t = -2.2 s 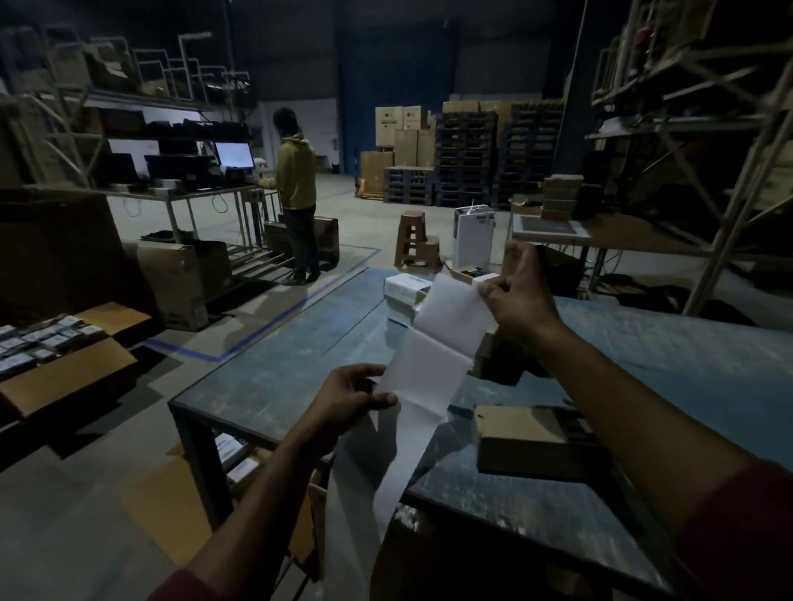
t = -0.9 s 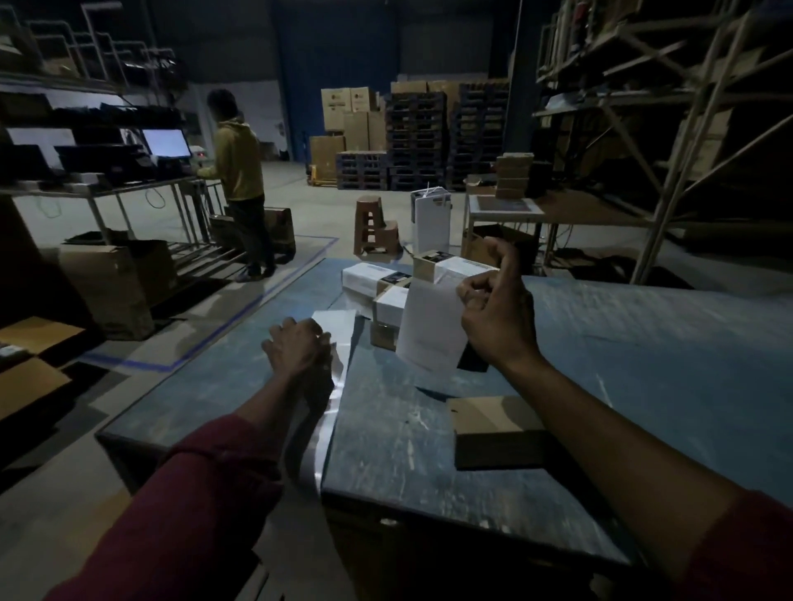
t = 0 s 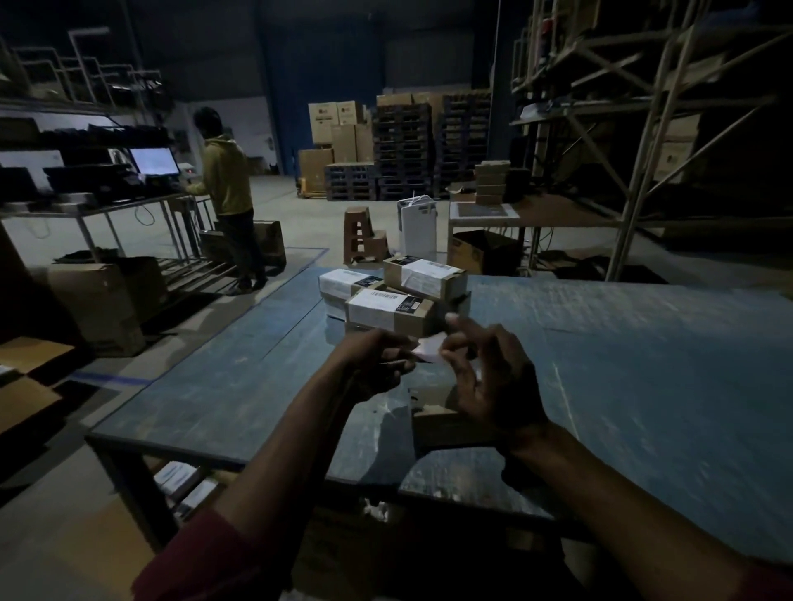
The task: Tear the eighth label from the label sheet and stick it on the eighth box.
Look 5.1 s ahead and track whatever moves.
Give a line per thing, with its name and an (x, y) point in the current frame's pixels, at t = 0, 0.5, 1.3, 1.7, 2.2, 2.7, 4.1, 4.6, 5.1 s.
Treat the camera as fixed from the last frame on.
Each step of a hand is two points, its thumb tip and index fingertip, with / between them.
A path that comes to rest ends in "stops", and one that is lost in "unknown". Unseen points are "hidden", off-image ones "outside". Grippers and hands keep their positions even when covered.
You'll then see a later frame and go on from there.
white barcode shipping label: (434, 351) (467, 337) (489, 351) (477, 397) (471, 408) (469, 413) stops
small brown cardboard box: (452, 419) (452, 419) (471, 419) (477, 424) (476, 436) (477, 437) (483, 440) (480, 438) (479, 432)
left hand: (409, 341)/(411, 345) (428, 349)/(417, 334) (439, 443)/(415, 357) (440, 440)/(416, 354) (438, 440)/(423, 363) (436, 434)/(428, 378) (427, 451)/(432, 391) (423, 451)/(431, 392) (425, 445)/(426, 388)
right hand: (449, 352)/(454, 309) (499, 332)/(507, 333) (515, 355)/(525, 337) (506, 397)/(521, 371) (500, 410)/(523, 385) (493, 413)/(518, 391) (489, 412)/(525, 385) (487, 417)/(520, 390) (490, 408)/(540, 387)

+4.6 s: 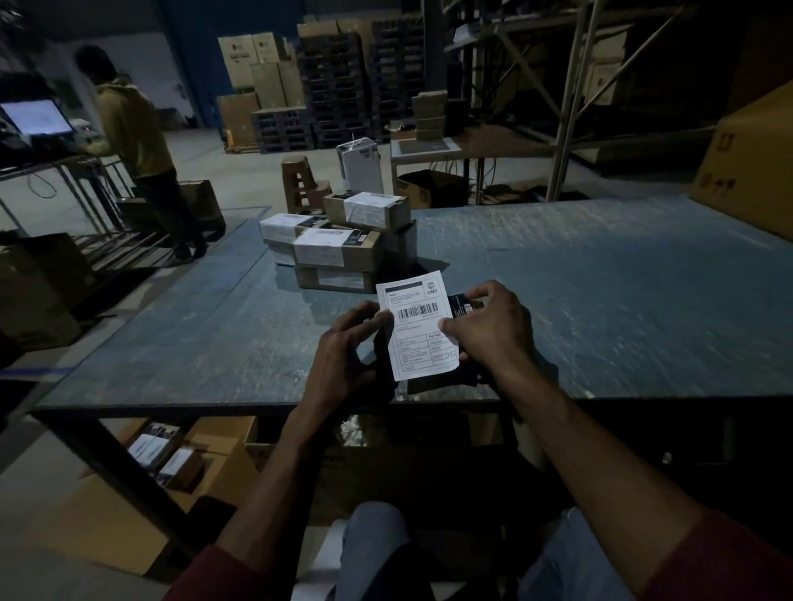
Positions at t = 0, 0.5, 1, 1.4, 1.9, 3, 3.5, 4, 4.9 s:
white barcode shipping label: (418, 326) (417, 326) (431, 308) (440, 282) (461, 285) (476, 290) (459, 279) (484, 270) (488, 309)
small brown cardboard box: (434, 347) (432, 341) (442, 301) (457, 272) (473, 267) (484, 280) (468, 294) (488, 298) (493, 333)
left hand: (383, 367)/(384, 312) (385, 360)/(379, 309) (400, 343)/(380, 265) (447, 262)/(413, 245) (471, 269)/(431, 252) (445, 232)/(443, 207) (428, 266)/(437, 263) (466, 319)/(462, 258) (471, 338)/(487, 292)
right hand: (438, 326)/(465, 298) (439, 316)/(483, 293) (451, 308)/(456, 282) (457, 279)/(475, 252) (478, 277)/(519, 207) (519, 245)/(509, 242) (492, 337)/(471, 234) (518, 327)/(496, 280) (514, 323)/(495, 293)

